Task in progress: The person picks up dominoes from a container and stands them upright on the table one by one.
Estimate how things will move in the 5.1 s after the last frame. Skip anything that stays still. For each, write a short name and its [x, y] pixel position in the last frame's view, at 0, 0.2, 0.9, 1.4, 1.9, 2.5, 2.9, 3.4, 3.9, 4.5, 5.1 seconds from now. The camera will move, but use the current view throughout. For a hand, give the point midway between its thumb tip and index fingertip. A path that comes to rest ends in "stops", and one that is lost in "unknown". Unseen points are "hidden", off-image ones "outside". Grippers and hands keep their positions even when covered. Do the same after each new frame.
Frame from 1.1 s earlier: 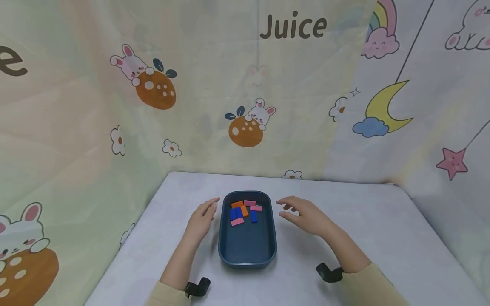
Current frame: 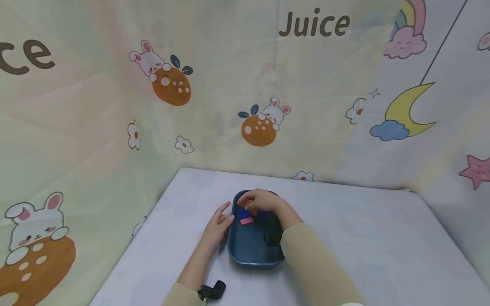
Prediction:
blue domino: [242, 214] [242, 214] [244, 217] [244, 215] [262, 193] [307, 209] [309, 215] stops
right hand: [242, 207] [242, 210] [244, 217] [245, 216] [265, 197] [309, 211] [312, 217] [312, 219] [313, 214] [275, 198] [248, 207]

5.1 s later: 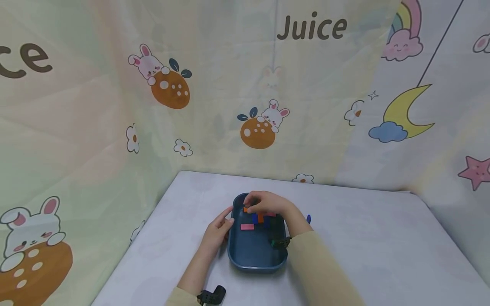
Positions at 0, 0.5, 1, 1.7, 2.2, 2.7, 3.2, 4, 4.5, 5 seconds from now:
pink domino: [247, 227] [247, 227] [245, 227] [244, 223] [264, 196] [314, 208] [320, 219] stops
right hand: [247, 209] [244, 225] [245, 228] [245, 225] [265, 201] [316, 209] [323, 219] [322, 221] [322, 220] [312, 203]

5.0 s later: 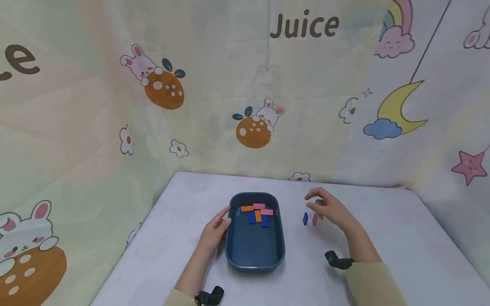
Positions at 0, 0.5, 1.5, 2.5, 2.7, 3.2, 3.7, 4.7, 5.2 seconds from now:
orange domino: [247, 208] [247, 208] [245, 209] [247, 213] [245, 211] [244, 206] [254, 197] [321, 205] [325, 215]
right hand: [308, 202] [267, 197] [243, 211] [245, 216] [243, 213] [244, 207] [255, 198] [323, 203] [328, 213]

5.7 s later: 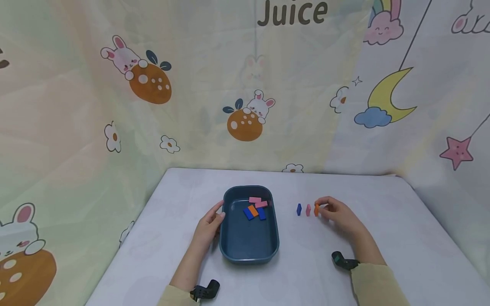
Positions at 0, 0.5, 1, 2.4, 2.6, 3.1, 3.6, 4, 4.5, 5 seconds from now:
blue domino: [248, 214] [248, 214] [248, 214] [238, 215] [236, 218] [233, 217] [235, 214] [235, 211] [242, 195] [299, 191]
right hand: [320, 208] [322, 204] [296, 194] [237, 212] [238, 215] [236, 218] [238, 216] [238, 212] [245, 197] [300, 194]

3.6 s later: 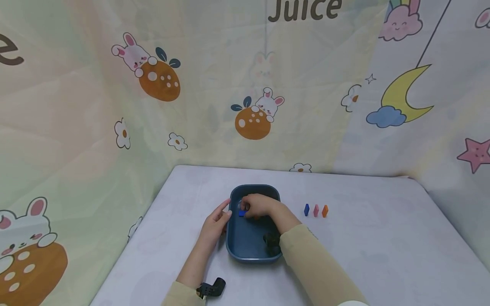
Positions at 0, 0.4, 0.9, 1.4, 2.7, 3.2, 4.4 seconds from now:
blue domino: [242, 213] [242, 210] [250, 194] [308, 192] [333, 211] stops
right hand: [244, 215] [245, 211] [253, 197] [308, 194] [336, 211] [338, 207] [254, 206]

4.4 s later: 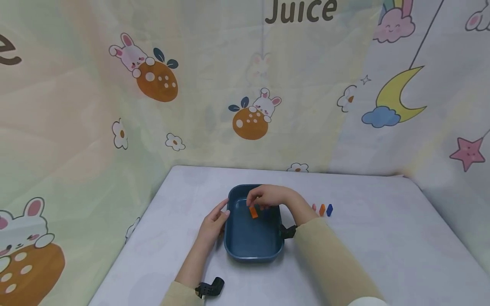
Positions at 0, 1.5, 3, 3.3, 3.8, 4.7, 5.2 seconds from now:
orange domino: [253, 212] [243, 208] [307, 221] stops
pink domino: [260, 199] [260, 199] [260, 199] [260, 199] [260, 199] [260, 199] [249, 202]
right hand: [252, 206] [244, 210] [311, 222] [311, 225] [311, 224] [272, 203] [248, 207]

